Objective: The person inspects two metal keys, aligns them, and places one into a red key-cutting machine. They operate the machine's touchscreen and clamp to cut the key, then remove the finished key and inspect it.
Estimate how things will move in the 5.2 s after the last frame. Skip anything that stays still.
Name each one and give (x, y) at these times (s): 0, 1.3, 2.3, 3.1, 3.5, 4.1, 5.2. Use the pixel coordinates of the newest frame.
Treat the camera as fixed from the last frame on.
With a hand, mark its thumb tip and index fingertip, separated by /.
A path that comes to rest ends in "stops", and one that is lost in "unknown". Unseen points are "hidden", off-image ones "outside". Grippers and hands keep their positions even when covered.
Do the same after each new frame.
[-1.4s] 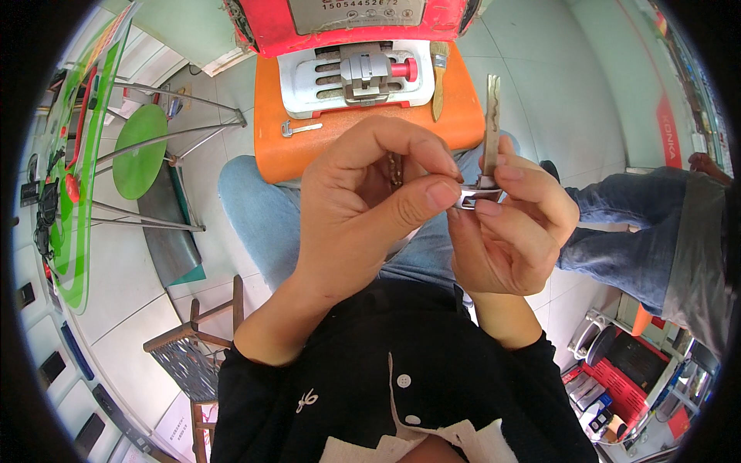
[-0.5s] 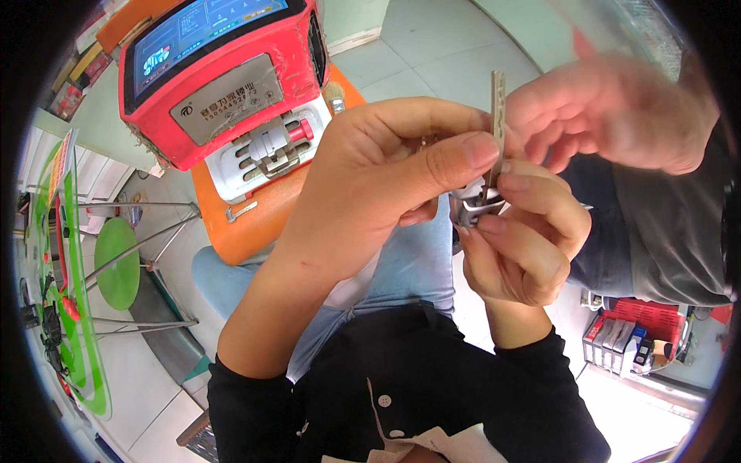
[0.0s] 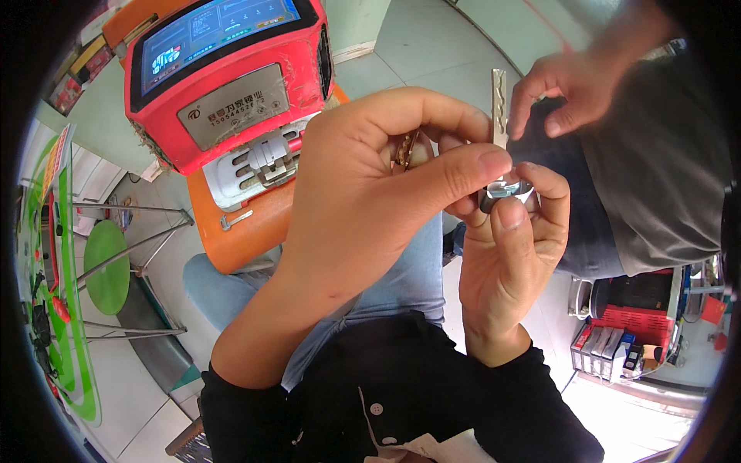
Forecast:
grooved metal key with chrome head: (500, 146) (503, 153) (524, 161) (472, 148) (326, 185) (284, 171) (283, 170)
left hand: (502, 155)/(491, 132) (494, 144)/(497, 134) (503, 151)/(510, 161) (469, 150)/(463, 148) (320, 179)/(324, 185) (280, 166)/(284, 171) (277, 166)/(279, 182)
right hand: (505, 211)/(527, 162) (470, 194)/(517, 194) (466, 204)/(502, 207) (468, 205)/(475, 174) (340, 198)/(339, 190) (294, 178)/(295, 175) (294, 180)/(295, 175)

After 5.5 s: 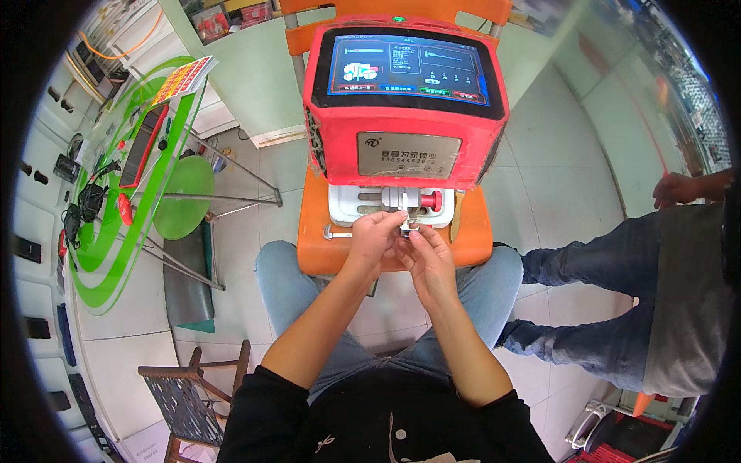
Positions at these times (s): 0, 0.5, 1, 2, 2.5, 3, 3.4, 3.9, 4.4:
grooved metal key with chrome head: (405, 216) (404, 216) (403, 215) (402, 224) (401, 269) (414, 269) (422, 280) (492, 236) (467, 220)
metal key blank with chrome head: hidden hidden hidden hidden hidden hidden hidden (391, 285) (370, 277)
left hand: (403, 209)/(396, 224) (402, 210)/(398, 226) (402, 209)/(397, 224) (399, 223)/(395, 236) (397, 267)/(394, 279) (414, 268)/(412, 280) (415, 279)/(414, 288) (383, 262)/(397, 249) (362, 260)/(369, 243)
right hand: (415, 234)/(413, 227) (514, 225)/(524, 187) (501, 272)/(514, 205) (518, 239)/(504, 199) (513, 56)/(500, 60) (539, 110)/(530, 102) (430, 306)/(424, 297) (484, 245)/(491, 244) (460, 239)/(467, 226)

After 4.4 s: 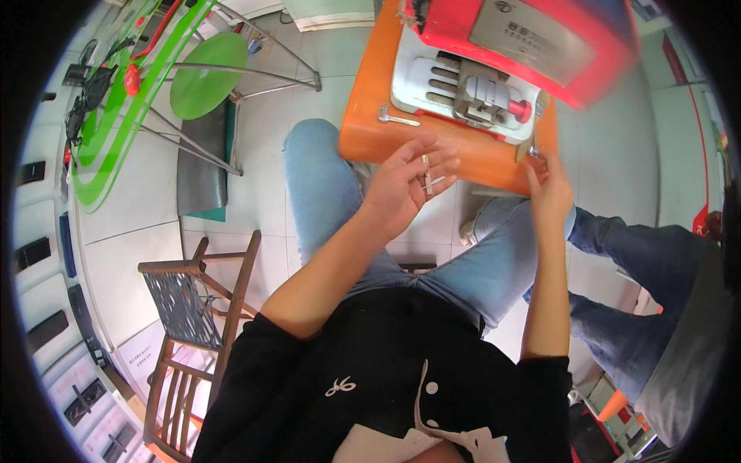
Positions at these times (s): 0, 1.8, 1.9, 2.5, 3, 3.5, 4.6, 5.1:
grooved metal key with chrome head: (534, 148) (558, 109) stops
metal key blank with chrome head: (427, 176) (493, 148) (474, 148) (479, 118) (477, 122) (476, 115) stops
red clamp knob: (521, 111) (521, 111) (521, 111) (521, 108) (515, 108) (511, 110) (501, 113) (496, 116)
left hand: (424, 154)/(432, 136) (431, 121)/(434, 120) (470, 142)/(478, 155) (483, 110)/(485, 132) (482, 105)/(483, 124) (482, 98)/(481, 122) (477, 92)/(472, 121) (480, 94)/(475, 123)
right hand: (527, 164)/(537, 154) (478, 183)/(496, 166) (463, 182)/(478, 161) (523, 116)/(528, 107) (514, 114)/(516, 102) (511, 121)/(517, 99) stops

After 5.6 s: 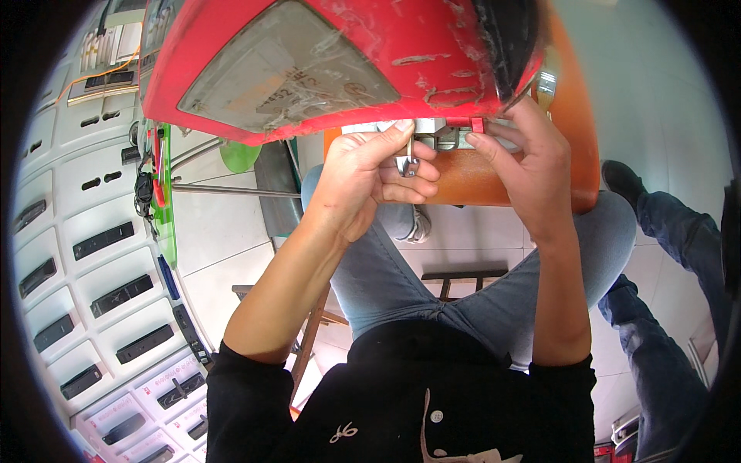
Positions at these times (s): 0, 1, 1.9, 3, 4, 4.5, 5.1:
metal key blank with chrome head: (409, 150) (402, 153) (389, 151) stops
red clamp knob: (471, 124) (451, 123) (456, 115) (446, 122) stops
left hand: (406, 117)/(424, 151) (411, 116)/(432, 153) (399, 119)/(438, 156) (336, 191)/(314, 175) (330, 188)/(307, 174) (325, 190)/(304, 175) (337, 189)/(314, 175)
right hand: (473, 137)/(478, 98) (472, 113)/(471, 107) (495, 119)/(488, 86) (583, 227)/(619, 207) unknown

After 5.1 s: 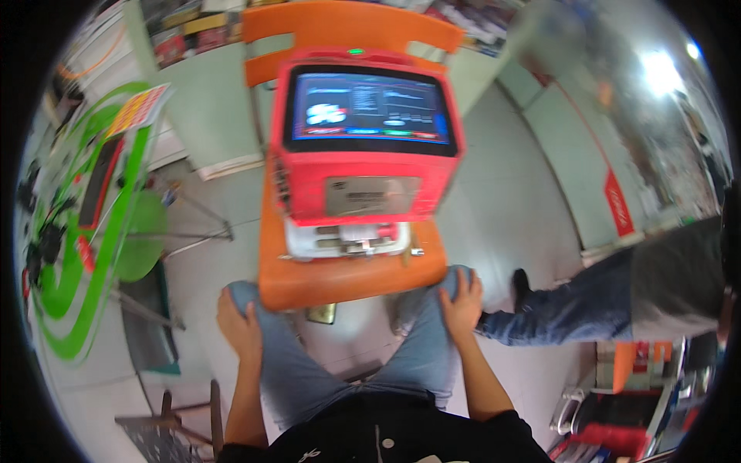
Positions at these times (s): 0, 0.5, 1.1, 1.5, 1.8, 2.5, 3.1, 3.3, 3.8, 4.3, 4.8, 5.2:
left hand: (247, 305)/(225, 291) (242, 302)/(221, 287) (238, 294)/(218, 282) (237, 294)/(218, 282) (236, 293)/(218, 281) stops
right hand: (442, 291)/(461, 270) (443, 292)/(461, 271) (470, 173)/(462, 141) (424, 131)/(409, 123) (472, 129)/(452, 112) (404, 255)/(403, 193) (440, 221)/(433, 184) (451, 211)/(443, 178) (463, 206)/(457, 180) (461, 151)/(450, 136) (461, 152)/(449, 142) (463, 148)/(447, 129)

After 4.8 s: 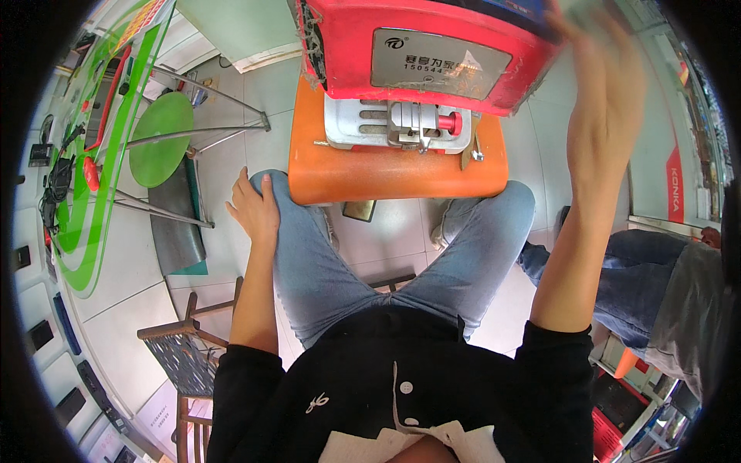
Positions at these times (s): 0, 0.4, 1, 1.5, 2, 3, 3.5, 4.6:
red clamp knob: (452, 123) (452, 123) (452, 123) (450, 122) (435, 124) (426, 125) (414, 130) (475, 113)
left hand: (266, 177)/(244, 170) (265, 178)/(244, 170) (267, 180)/(249, 168) (391, 152)/(415, 119) (399, 159)/(414, 124) (400, 161)/(412, 123) (327, 207)/(335, 181) (277, 195)/(261, 178)
right hand: (583, 35)/(557, 24) (581, 35)/(554, 10) (567, 107)/(572, 87) (446, 137)/(443, 109) (436, 132)/(442, 124) (439, 130)/(441, 124) (438, 131)/(439, 122) (594, 102)/(615, 75)

